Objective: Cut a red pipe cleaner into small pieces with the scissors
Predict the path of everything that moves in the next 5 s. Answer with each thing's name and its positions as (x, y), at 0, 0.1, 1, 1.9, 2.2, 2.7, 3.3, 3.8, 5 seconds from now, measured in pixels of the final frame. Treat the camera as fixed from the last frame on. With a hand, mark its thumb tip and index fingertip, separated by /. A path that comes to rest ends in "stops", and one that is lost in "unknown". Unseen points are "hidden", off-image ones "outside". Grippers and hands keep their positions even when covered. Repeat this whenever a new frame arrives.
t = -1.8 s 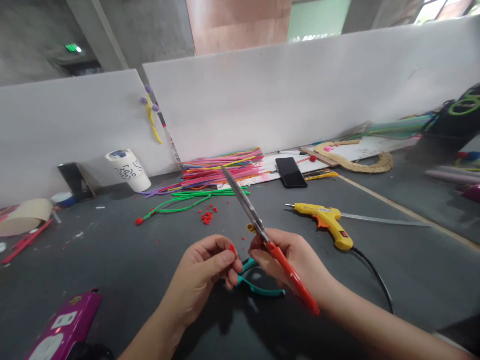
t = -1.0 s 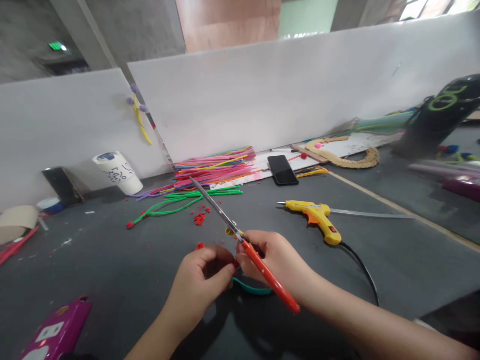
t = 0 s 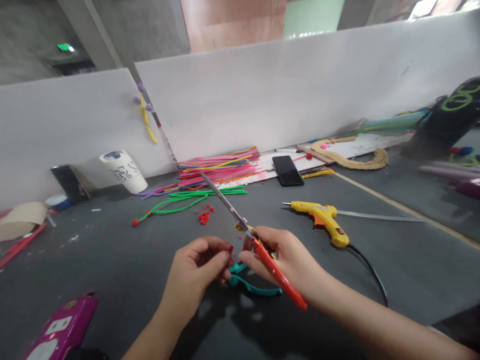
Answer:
scissors with red and yellow handles: (252, 236) (253, 240) (246, 247) (248, 256) (248, 255) (247, 254) (250, 252) (255, 232) (248, 248)
short red pipe cleaner piece: (230, 249) (216, 238) hidden (197, 235) (195, 235) (195, 235) (206, 236) (239, 260) (206, 234)
left hand: (230, 254)/(228, 253) (216, 243)/(215, 242) (244, 268)/(243, 266) (200, 238)/(199, 237) (200, 238)/(201, 237) (201, 237)/(202, 238) (210, 240)/(209, 242) (240, 262)/(239, 266) (208, 236)/(208, 238)
right hand: (242, 256)/(253, 259) (239, 264)/(258, 259) (249, 265)/(252, 266) (239, 278)/(260, 264) (238, 277)/(259, 263) (238, 276)/(262, 266) (245, 265)/(264, 270) (242, 256)/(246, 261) (240, 274)/(257, 258)

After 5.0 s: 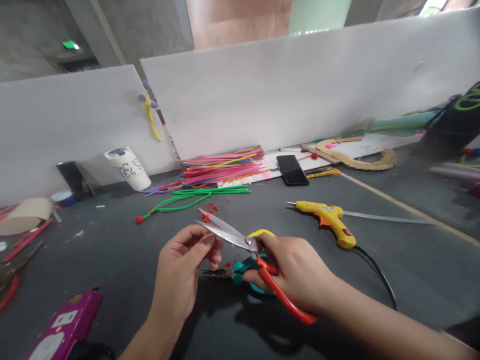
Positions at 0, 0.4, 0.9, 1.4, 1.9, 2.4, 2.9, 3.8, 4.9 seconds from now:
scissors with red and yellow handles: (253, 247) (255, 252) (255, 252) (254, 252) (260, 245) (259, 242) (259, 235) (255, 238) (254, 251)
short red pipe cleaner piece: (211, 232) (205, 232) (204, 231) (204, 229) (226, 243) (249, 267) (248, 265) hidden (204, 231)
left hand: (214, 234)/(214, 236) (208, 237)/(209, 234) (211, 235)/(211, 236) (209, 235)/(211, 237) (230, 246)/(227, 247) (253, 270)/(249, 273) (250, 270)/(245, 268) (247, 266)/(246, 268) (207, 235)/(210, 236)
right hand: (245, 273)/(262, 258) (250, 274)/(268, 263) (251, 270)/(271, 264) (251, 269)/(271, 265) (255, 261)/(269, 267) (256, 266)/(256, 267) (256, 264)/(256, 261) (252, 262)/(255, 263) (249, 272)/(266, 262)

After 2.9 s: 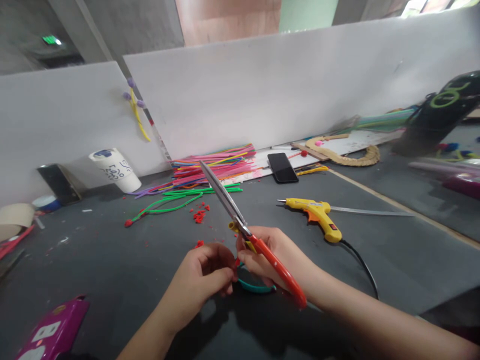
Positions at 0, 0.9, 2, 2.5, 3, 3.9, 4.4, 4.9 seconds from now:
scissors with red and yellow handles: (247, 234) (244, 237) (244, 250) (244, 251) (243, 252) (258, 226) (247, 240) (251, 231)
short red pipe cleaner piece: (236, 264) hidden (191, 233) (189, 231) (189, 231) (231, 257) (237, 270) (236, 264)
left hand: (238, 269)/(234, 267) (236, 265)/(235, 268) (195, 236)/(197, 237) (194, 236)/(195, 237) (194, 235)/(195, 238) (233, 258)/(231, 265) (236, 269)/(238, 266) (234, 264)/(234, 276)
right hand: (244, 263)/(244, 260) (240, 261)/(243, 262) (239, 271)/(256, 260) (241, 268)/(257, 261) (238, 266)/(257, 264) (241, 249)/(243, 254) (245, 270)/(246, 267) (240, 257)/(243, 259)

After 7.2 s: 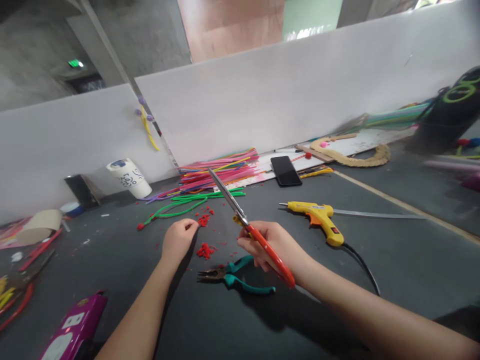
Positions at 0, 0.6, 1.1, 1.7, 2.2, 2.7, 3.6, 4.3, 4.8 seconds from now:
scissors with red and yellow handles: (247, 225) (248, 226) (246, 227) (238, 234) (238, 238) (240, 239) (248, 228) (238, 241) (241, 238)
short red pipe cleaner piece: hidden (200, 249) (201, 245) (231, 258) (231, 259) (232, 258) (238, 250) (233, 259) (227, 253)
left hand: (197, 224)/(198, 230) (197, 237)/(198, 247) (201, 242)/(203, 245) (232, 259)/(230, 253) (232, 259)/(226, 249) (233, 257)/(227, 251) (227, 255)/(218, 281) (234, 266)/(234, 266) (227, 257)/(225, 254)
right hand: (239, 245)/(244, 247) (239, 246)/(246, 248) (239, 244)/(246, 248) (237, 253)/(237, 258) (236, 257)/(235, 260) (241, 262)/(240, 261) (241, 248)/(242, 248) (242, 263)/(243, 262) (234, 255)/(244, 257)

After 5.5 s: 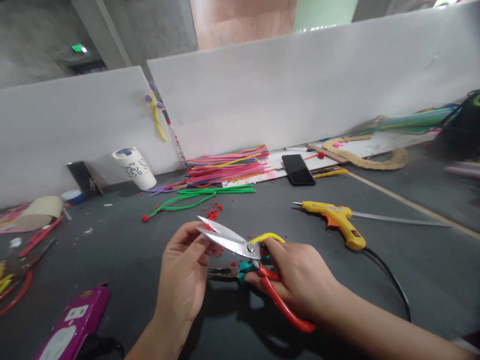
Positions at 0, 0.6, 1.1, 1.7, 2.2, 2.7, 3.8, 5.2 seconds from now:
scissors with red and yellow handles: (255, 252) (253, 251) (253, 252) (252, 250) (271, 229) (264, 235) (257, 249) (257, 248)
short red pipe cleaner piece: (208, 229) (204, 227) (203, 227) (204, 226) (245, 251) (251, 261) (212, 231) (210, 228)
left hand: (211, 231)/(207, 229) (207, 231)/(207, 232) (205, 230)/(206, 232) (206, 230)/(204, 229) (251, 255)/(248, 258) (253, 260)/(250, 258) (217, 236)/(217, 233) (217, 233)/(215, 233)
right hand: (250, 271)/(266, 264) (247, 266)/(267, 264) (247, 267)/(265, 265) (249, 264)/(268, 266) (256, 252)/(257, 252) (261, 259)/(263, 260) (252, 275)/(269, 261) (256, 264)/(276, 264)

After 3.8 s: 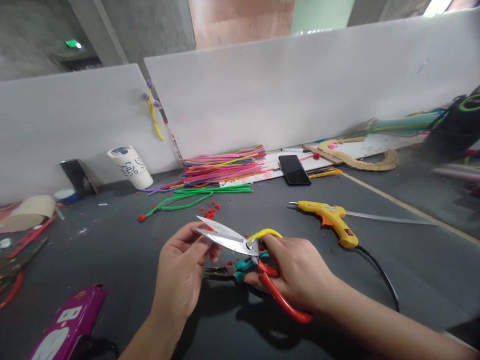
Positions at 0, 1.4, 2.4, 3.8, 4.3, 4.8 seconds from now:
scissors with red and yellow handles: (253, 248) (254, 247) (259, 240) (255, 250) stops
short red pipe cleaner piece: (209, 230) (207, 227) (246, 256) (211, 229) stops
left hand: (214, 234)/(214, 232) (214, 232)/(212, 232) (246, 255)/(245, 256) (214, 233)/(213, 232) stops
right hand: (249, 273)/(265, 260) (253, 262)/(272, 262) (263, 266)/(260, 263) (250, 267)/(266, 261) stops

